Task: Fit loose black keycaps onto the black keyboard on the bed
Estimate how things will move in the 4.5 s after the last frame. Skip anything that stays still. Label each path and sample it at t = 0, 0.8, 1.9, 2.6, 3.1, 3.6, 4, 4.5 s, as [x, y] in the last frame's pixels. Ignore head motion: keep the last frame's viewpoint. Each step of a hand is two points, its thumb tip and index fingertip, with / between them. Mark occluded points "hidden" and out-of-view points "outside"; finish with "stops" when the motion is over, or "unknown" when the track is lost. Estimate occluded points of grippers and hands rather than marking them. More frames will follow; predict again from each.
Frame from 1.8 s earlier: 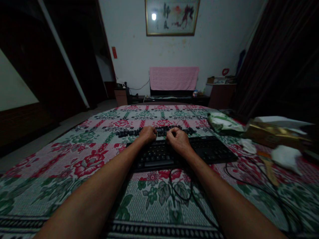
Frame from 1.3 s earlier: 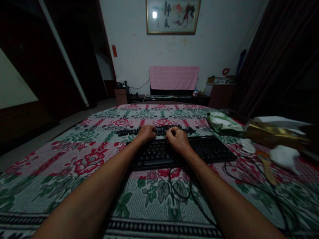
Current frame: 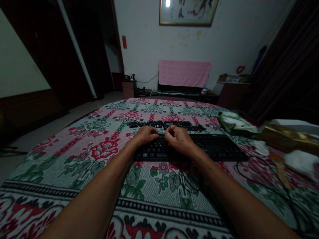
small black keycap puller: [171, 132] [170, 132] [177, 123] [176, 124] [178, 129] stops
black keycap: hidden hidden [170, 131] [163, 131] [153, 130] [157, 129] [162, 127] [163, 127]
left hand: [157, 136]/[158, 135] [157, 135]/[159, 136] [169, 139]/[172, 142] [162, 133]/[162, 134] [151, 132]/[154, 128] [157, 130]/[157, 128] [160, 131]/[162, 129] [161, 130]/[163, 127]
right hand: [166, 133]/[166, 136] [166, 133]/[166, 138] [172, 122]/[171, 128] [177, 120]/[175, 123] [174, 129]/[172, 131] stops

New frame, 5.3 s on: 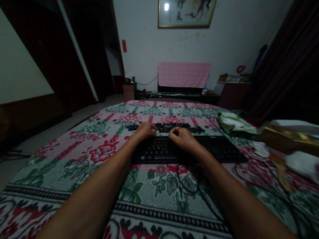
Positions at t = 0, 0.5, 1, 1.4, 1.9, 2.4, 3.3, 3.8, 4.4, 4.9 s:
small black keycap puller: [175, 133] [174, 133] [170, 138] [167, 139] [164, 140] [165, 140] [172, 137] stops
black keycap: hidden hidden hidden hidden hidden hidden [162, 141] [162, 140] [152, 136] [156, 131]
left hand: [155, 131]/[156, 130] [151, 139]/[152, 137] [151, 142]/[151, 137] [151, 142]/[151, 137] [150, 142]/[151, 136] [151, 142]/[151, 135] [160, 145]/[165, 141] [161, 143]/[159, 146] [151, 138]/[154, 134] [155, 132]/[157, 131]
right hand: [170, 134]/[170, 136] [169, 137]/[169, 137] [164, 138]/[165, 139] [161, 139]/[163, 139] [158, 142]/[160, 140] [160, 141]/[162, 138] [165, 135]/[167, 136] stops

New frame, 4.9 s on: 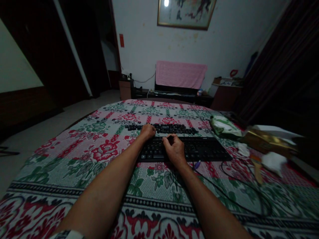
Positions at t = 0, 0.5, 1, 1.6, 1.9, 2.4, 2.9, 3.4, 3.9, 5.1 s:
small black keycap puller: [170, 139] [170, 140] [170, 140] [170, 139] [165, 140] [161, 141] [159, 141] [158, 142] [162, 138] [170, 138]
left hand: [154, 133]/[155, 131] [153, 133]/[155, 133] [154, 132]/[156, 130] [147, 134]/[148, 133] [146, 140]/[147, 137] [146, 140]/[148, 137] [146, 140]/[148, 137] [147, 140]/[148, 138] [147, 141]/[150, 138] [147, 135]/[150, 131]
right hand: [165, 138]/[166, 139] [164, 138]/[165, 139] [164, 138]/[165, 138] [164, 138]/[165, 139] [159, 139]/[161, 139] [156, 142]/[156, 142] [154, 142]/[155, 141] [153, 144]/[153, 143] [156, 141]/[157, 138] [165, 135]/[165, 138]

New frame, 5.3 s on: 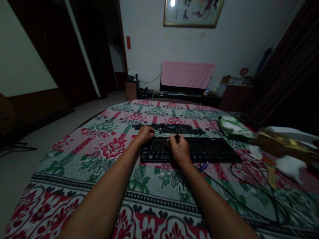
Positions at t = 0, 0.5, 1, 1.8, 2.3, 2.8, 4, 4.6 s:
small black keycap puller: [177, 138] [176, 139] [175, 139] [175, 139] [175, 139] [164, 142] [161, 142] [155, 137]
right hand: [171, 136]/[171, 138] [170, 136]/[170, 139] [170, 137]/[170, 140] [170, 136]/[170, 140] [170, 136]/[169, 140] [160, 142]/[160, 143] [156, 144]/[156, 145] [152, 140]/[154, 140]

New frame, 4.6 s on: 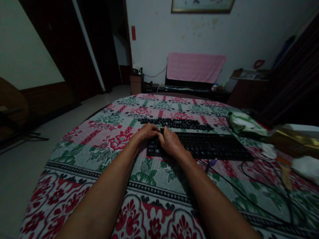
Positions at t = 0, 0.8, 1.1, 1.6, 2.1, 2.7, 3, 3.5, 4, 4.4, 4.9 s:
small black keycap puller: [162, 131] [168, 132] [173, 129] [181, 125] [184, 125] [179, 130] [177, 131] [176, 131] [175, 131] [175, 131] [173, 130]
black keycap: hidden hidden [164, 133] [170, 130] [162, 129] [148, 128] [153, 126] [160, 125] [160, 125] [160, 124] hidden
left hand: [158, 134]/[160, 133] [159, 134]/[161, 133] [159, 134]/[161, 133] [168, 134]/[170, 133] [160, 130]/[162, 130] [147, 131]/[149, 130] [152, 128]/[153, 124] [159, 127]/[161, 126] [160, 126]/[162, 126] [160, 126]/[161, 126] [157, 129]/[157, 131]
right hand: [159, 134]/[161, 134] [162, 134]/[162, 135] [168, 130]/[167, 132] [175, 124]/[175, 126] [177, 123]/[177, 126] [174, 128]/[173, 129] [172, 129]/[171, 130] [171, 130]/[170, 130] [171, 130]/[170, 130] [171, 130]/[170, 131] [168, 130]/[167, 131]

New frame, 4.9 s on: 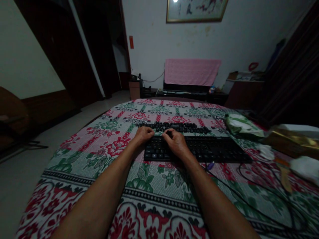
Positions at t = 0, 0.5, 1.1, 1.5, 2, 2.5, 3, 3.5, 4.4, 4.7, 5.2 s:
small black keycap puller: [169, 134] [161, 138] [159, 139] [158, 137] [163, 133] [173, 129] [175, 130] [171, 134] [170, 134] [171, 134] [168, 134]
black keycap: hidden hidden hidden hidden [158, 136] [164, 134] [150, 130] [145, 132] [154, 129] stops
left hand: [154, 134]/[154, 135] [154, 136]/[155, 137] [155, 137]/[156, 138] [155, 136]/[157, 138] [157, 136]/[156, 140] [162, 138]/[165, 137] [149, 132]/[152, 131] [142, 135]/[146, 134] [152, 131]/[155, 130] stops
right hand: [164, 134]/[163, 135] [156, 140]/[155, 142] [155, 142]/[153, 142] [155, 139]/[156, 139] [159, 135]/[159, 136] [168, 129]/[167, 131] [170, 129]/[169, 130] [166, 133]/[165, 134] [166, 133]/[165, 134] [166, 133]/[165, 134] [162, 133]/[162, 134]

